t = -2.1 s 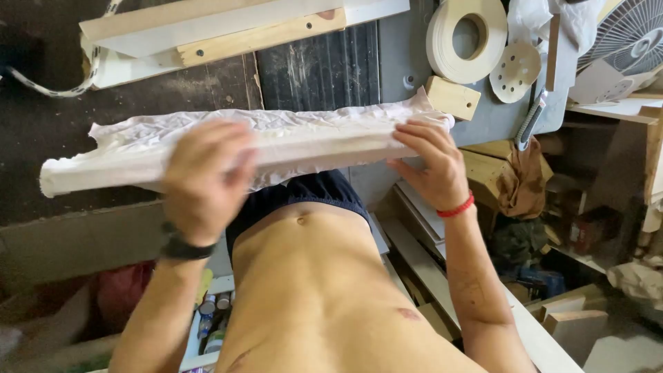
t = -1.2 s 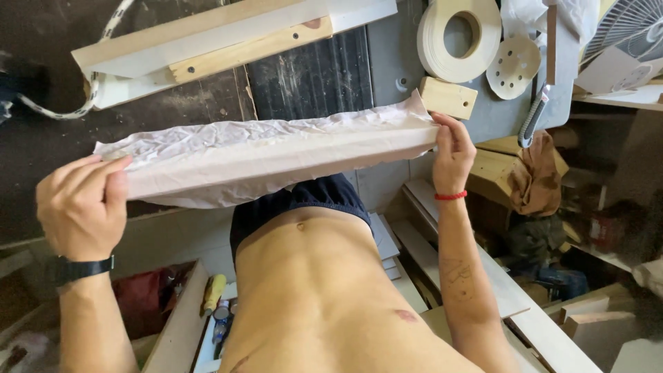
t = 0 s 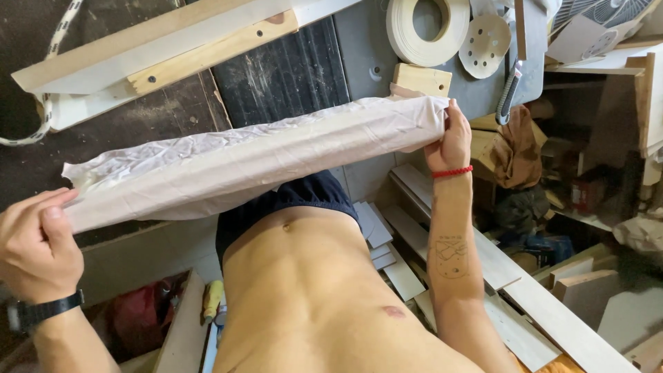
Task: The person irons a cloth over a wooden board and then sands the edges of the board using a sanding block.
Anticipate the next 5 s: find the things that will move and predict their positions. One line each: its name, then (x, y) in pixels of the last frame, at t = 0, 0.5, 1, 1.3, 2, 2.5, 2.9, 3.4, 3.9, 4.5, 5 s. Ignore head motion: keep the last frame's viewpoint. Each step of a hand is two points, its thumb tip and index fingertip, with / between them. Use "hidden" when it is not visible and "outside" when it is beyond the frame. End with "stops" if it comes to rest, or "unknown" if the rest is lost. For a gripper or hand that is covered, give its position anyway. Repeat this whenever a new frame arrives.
white cloth: (254, 161) (254, 162) (230, 165) (231, 163) (227, 164) (222, 162) (216, 166) (225, 164) (222, 165) (214, 172) (210, 169)
left hand: (45, 204)/(75, 195) (52, 199)/(57, 182) (384, 134)/(393, 111) (389, 133)/(395, 114) (385, 129)/(381, 126) (383, 122)/(380, 115) (353, 128)/(355, 115) (190, 192)/(190, 180) (168, 196)/(164, 184) (7, 235)/(9, 228) (9, 237)/(9, 232)
right hand: (451, 99)/(440, 105) (452, 103)/(448, 119) (450, 100)/(440, 109) (440, 101)/(433, 107) (441, 101)/(431, 110) (435, 101)/(437, 95) (411, 114)/(418, 98) (379, 132)/(370, 120) (373, 130)/(376, 117) (399, 117)/(416, 103) (402, 118)/(416, 103)

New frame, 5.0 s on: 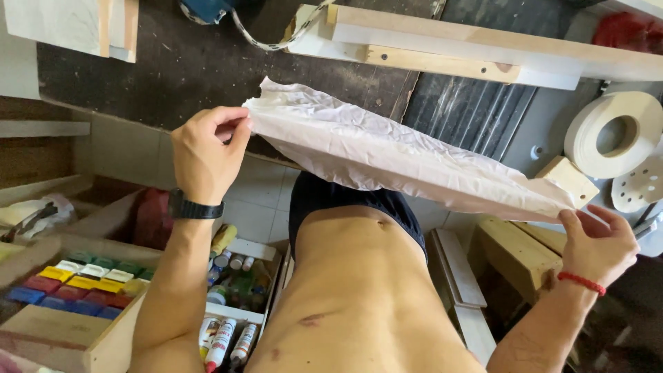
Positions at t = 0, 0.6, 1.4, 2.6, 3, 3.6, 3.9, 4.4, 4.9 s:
white cloth: (399, 157) (392, 157) (397, 157) (351, 151) (345, 153) (351, 155) (371, 149) (403, 162) (403, 162)
clothes iron with dark blue handle: (210, 9) (210, 9) (210, 9) (210, 9) (210, 9) (210, 9) (210, 9) (210, 9) outside
left hand: (246, 119)/(247, 116) (246, 120)/(245, 116) (258, 135)/(260, 112) (190, 147)/(204, 134) unknown
right hand: (563, 211)/(587, 207) (562, 210)/(585, 208) (549, 220)/(562, 201) (566, 223)/(583, 203) (574, 219)/(594, 208) (572, 220)/(587, 216) (606, 221)/(613, 213) (596, 220)/(607, 214) (522, 274)/(533, 265)

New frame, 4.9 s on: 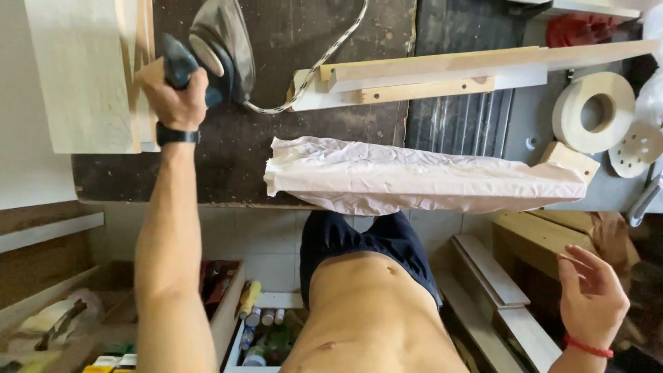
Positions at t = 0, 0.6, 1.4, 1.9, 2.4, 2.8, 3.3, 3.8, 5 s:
clothes iron with dark blue handle: (210, 57) (354, 189) (400, 188) (467, 192) (530, 194) (577, 197) (610, 197) (618, 193) (465, 188)
left hand: (198, 65)/(195, 87) (339, 194)/(314, 198) (375, 193)/(353, 194) (436, 204)/(413, 195) (495, 208)/(475, 191) (540, 209)/(515, 192) (573, 209)/(547, 191) (585, 203)/(556, 186) (440, 196)/(424, 194)
right hand: (565, 259)/(573, 248) (575, 225)/(581, 216) (554, 226)/(574, 205) (552, 230)/(574, 213) (557, 231)/(576, 213) (556, 231)/(571, 212) (562, 221)/(571, 205) (550, 211)/(560, 195) (548, 218)/(553, 204)

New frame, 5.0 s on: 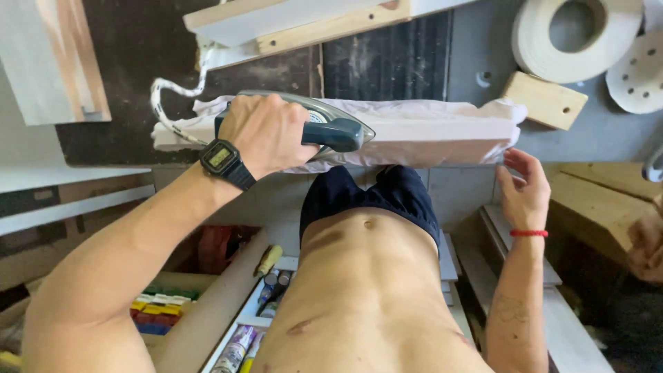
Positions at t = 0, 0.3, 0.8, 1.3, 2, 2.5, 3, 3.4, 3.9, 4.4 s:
clothes iron with dark blue handle: (298, 126) (232, 129) (168, 131) (186, 132) (284, 126) (376, 125) (448, 116) (475, 115) (438, 117) (308, 122)
left hand: (310, 141)/(286, 139) (247, 140)/(212, 148) (184, 142)/(148, 149) (201, 143)/(169, 151) (293, 151)/(275, 141) (393, 151)/(365, 134) (461, 138)/(432, 123) (490, 136)/(463, 118) (454, 141)/(427, 123) (321, 147)/(299, 131)
right hand: (501, 170)/(510, 152) (495, 173)/(503, 157) (483, 176)/(492, 158) (482, 177)/(490, 162) (498, 190)/(510, 173) (503, 197)/(513, 180) (521, 203)/(532, 186) (513, 201)/(523, 184) (503, 202)/(513, 184) (473, 193)/(481, 175)

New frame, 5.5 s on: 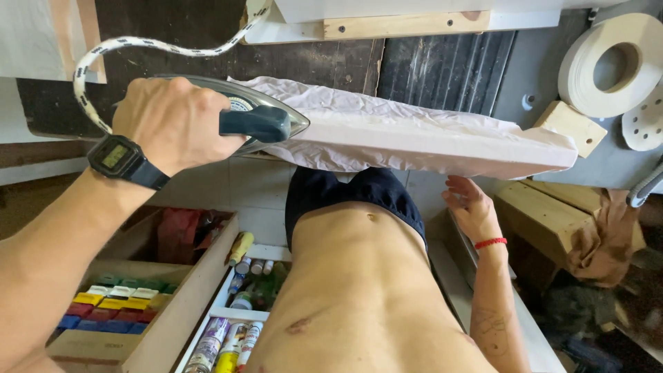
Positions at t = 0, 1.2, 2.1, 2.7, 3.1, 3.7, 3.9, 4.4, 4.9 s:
clothes iron with dark blue handle: (223, 116) (364, 132) (539, 143) (546, 142) (478, 131) (288, 120) (238, 120) (198, 113) (226, 115)
left hand: (243, 127)/(199, 136) (375, 160)/(353, 141) (551, 166)/(524, 146) (553, 164)/(530, 145) (488, 157)/(462, 138) (296, 146)/(279, 130) (250, 142)/(232, 125) (219, 123)/(182, 125) (246, 125)/(205, 136)
right hand: (447, 196)/(448, 182) (467, 207)/(472, 192) (502, 219)/(507, 206) (507, 218)/(513, 204) (498, 210)/(504, 195) (459, 198)/(464, 181) (450, 197)/(455, 181) (441, 199)/(441, 186) (447, 199)/(446, 186)

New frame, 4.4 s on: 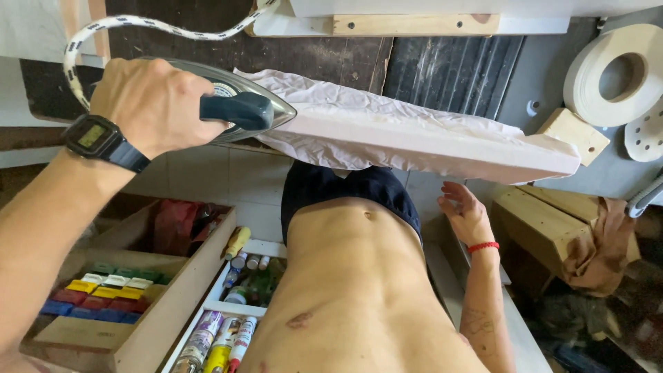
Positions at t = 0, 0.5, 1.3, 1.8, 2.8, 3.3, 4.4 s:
clothes iron with dark blue handle: (205, 104) (233, 107) (416, 128) (537, 151) (499, 145) (340, 119) (205, 98)
left hand: (226, 115)/(189, 115) (252, 118)/(211, 127) (428, 159)/(405, 141) (552, 181)/(526, 164) (514, 179)/(496, 162) (357, 133)/(335, 138) (220, 125)/(200, 114)
right hand: (442, 201)/(442, 188) (448, 202)/(448, 188) (465, 207)/(470, 194) (490, 217)/(495, 203) (498, 217)/(499, 204) (466, 208)/(465, 197) (441, 208)/(442, 197)

